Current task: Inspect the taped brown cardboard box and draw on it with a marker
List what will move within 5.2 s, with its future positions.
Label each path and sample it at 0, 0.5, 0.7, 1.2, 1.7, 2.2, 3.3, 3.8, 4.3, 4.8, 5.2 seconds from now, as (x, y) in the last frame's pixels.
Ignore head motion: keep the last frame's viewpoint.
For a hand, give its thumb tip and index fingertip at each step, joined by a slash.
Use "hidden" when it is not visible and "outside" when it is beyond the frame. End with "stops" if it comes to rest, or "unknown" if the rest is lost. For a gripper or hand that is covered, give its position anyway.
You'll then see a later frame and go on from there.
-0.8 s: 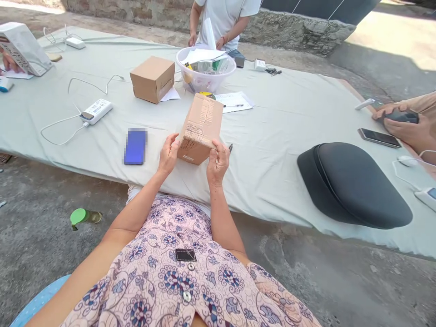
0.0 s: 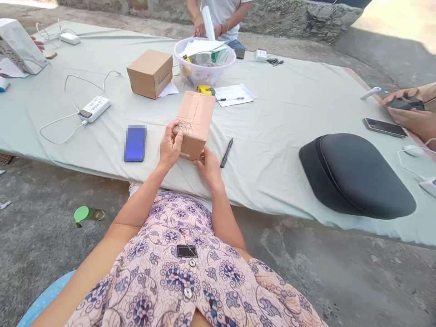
taped brown cardboard box: (194, 124) (192, 125) (196, 126) (197, 126) (200, 137) (200, 137) (201, 129) (199, 132) (201, 137) (199, 141) (200, 142)
left hand: (183, 131)/(180, 122) (162, 132)/(166, 132) (165, 132)/(167, 131) (188, 142)/(161, 128) (173, 136)/(170, 120) (163, 128)/(172, 116) (189, 143)/(163, 115) (195, 144)/(167, 122) (185, 138)/(165, 125) (184, 139)/(167, 129) (173, 133)/(167, 128)
right hand: (194, 159)/(200, 143) (199, 153)/(200, 144) (195, 153)/(198, 146) (189, 155)/(193, 146) (232, 143)/(235, 141) (230, 142)/(233, 135) (219, 146)/(231, 130) (201, 147)/(231, 126) (209, 145)/(241, 129) (210, 146)/(236, 131) (223, 147)/(236, 132)

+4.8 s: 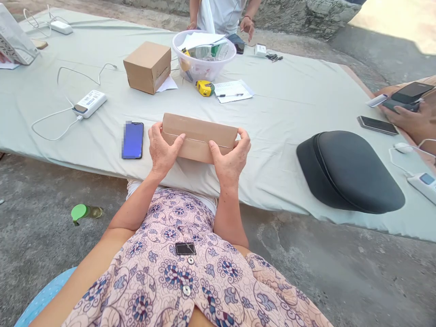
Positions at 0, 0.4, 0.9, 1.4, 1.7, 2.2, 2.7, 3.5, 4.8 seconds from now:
taped brown cardboard box: (199, 138) (199, 138) (200, 137) (195, 136) (189, 134) (203, 123) (206, 123) (205, 124) (210, 137)
left hand: (184, 135)/(166, 126) (172, 129)/(166, 124) (163, 126)/(166, 121) (157, 122)/(159, 120) (149, 120)/(152, 120) (170, 143)/(170, 141) (179, 125)/(173, 119) (203, 140)/(185, 115) (178, 130)/(169, 114)
right hand: (210, 143)/(236, 128) (223, 144)/(236, 129) (217, 142)/(236, 130) (228, 141)/(231, 128) (223, 142)/(224, 129) (221, 142)/(220, 120) (220, 136)/(212, 122) (216, 147)/(228, 122) (236, 138)/(243, 127)

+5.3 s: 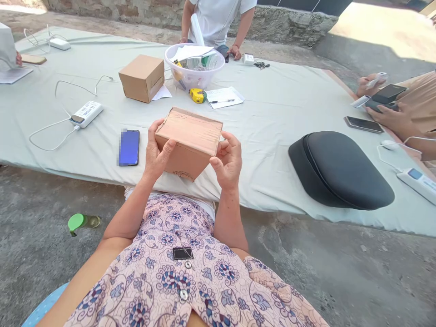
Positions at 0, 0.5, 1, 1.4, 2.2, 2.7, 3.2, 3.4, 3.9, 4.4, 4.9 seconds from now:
taped brown cardboard box: (189, 142) (194, 144) (198, 145) (201, 149) (195, 158) (195, 158) (199, 156) (192, 151) (194, 150) (201, 149) (202, 150)
black marker: hidden hidden hidden hidden hidden hidden hidden hidden (229, 148) (217, 176) (220, 175)
left hand: (174, 143)/(164, 120) (177, 151)/(170, 126) (180, 157)/(176, 125) (175, 141)/(173, 136) (177, 140)/(172, 131) (175, 139)/(173, 132) (181, 147)/(175, 128) (175, 143)/(169, 124) (180, 146)/(171, 119) (190, 150)/(174, 123) (191, 151)/(172, 124)
right hand: (210, 157)/(220, 136) (214, 161)/(228, 126) (239, 140)/(227, 140) (236, 140)/(225, 141) (229, 144)/(218, 144) (230, 144)/(218, 144) (239, 142)/(225, 139) (224, 146)/(225, 143) (227, 149)/(227, 144) (212, 172)/(214, 162) (213, 163)/(212, 158)

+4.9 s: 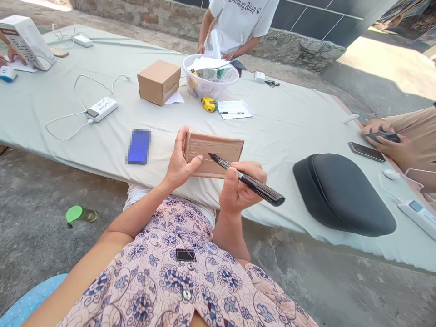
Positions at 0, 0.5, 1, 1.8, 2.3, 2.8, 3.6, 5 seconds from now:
taped brown cardboard box: (213, 155) (214, 154) (213, 149) (214, 145) (210, 138) (210, 139) (212, 133) (208, 129)
black marker: (247, 179) (270, 150) (241, 157) stops
smartphone with blue screen: (139, 146) (139, 146) (139, 146) (139, 146) (140, 145) (145, 147) (161, 146) (186, 159)
left hand: (203, 155)/(187, 127) (203, 154)/(188, 126) (200, 149)/(188, 124) (193, 142)/(184, 127) (133, 141)/(123, 141) (138, 142)/(139, 147) (152, 140)/(150, 140) (174, 158)/(175, 153)
right hand: (227, 168)/(228, 164) (255, 154)/(257, 144) (232, 170)/(231, 158) (216, 154)/(238, 136) (212, 151)/(232, 139) (212, 151)/(232, 140) (212, 150)/(230, 140) (191, 179)/(189, 174)

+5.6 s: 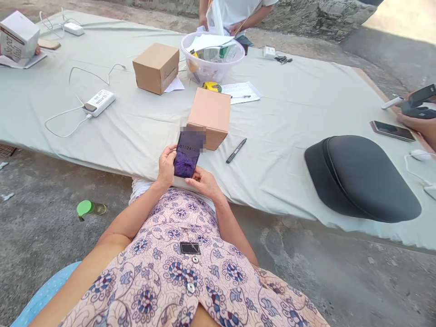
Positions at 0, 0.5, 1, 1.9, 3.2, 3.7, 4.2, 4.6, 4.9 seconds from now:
taped brown cardboard box: (209, 117) (209, 117) (209, 117) (209, 117) (209, 129) (214, 144) (205, 149) (214, 145) (218, 141)
smartphone with blue screen: (188, 153) (180, 149) (141, 141) stops
left hand: (176, 152)/(177, 147) (168, 148)/(169, 143) (135, 130)/(134, 140) (186, 144)/(184, 128) (200, 150)/(179, 123) (194, 154)/(187, 137) (185, 130)/(175, 145) (191, 142)/(191, 136) (205, 162)/(200, 127)
right hand: (184, 179)/(187, 176) (185, 179)/(184, 171) (187, 176)/(184, 171) (208, 155)/(224, 141) (218, 153)/(242, 135) (246, 151)/(241, 139) (238, 156)/(229, 149) (253, 154)/(242, 143) (257, 152)/(249, 140)

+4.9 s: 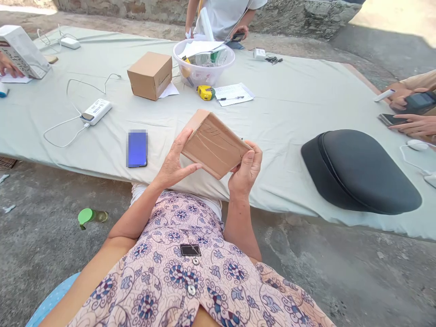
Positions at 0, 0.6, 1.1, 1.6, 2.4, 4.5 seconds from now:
taped brown cardboard box: (213, 144) (201, 134) (209, 138) (202, 136) (193, 133) (192, 133)
left hand: (201, 165)/(194, 131) (192, 155)/(171, 124) (192, 160)/(177, 130) (185, 155)/(174, 134) (164, 139)/(163, 130) (186, 153)/(154, 130)
right hand: (251, 152)/(244, 141) (209, 162)/(223, 138) (225, 173)/(239, 143) (203, 160)/(211, 141) (229, 148)/(225, 147) (209, 161)/(214, 144)

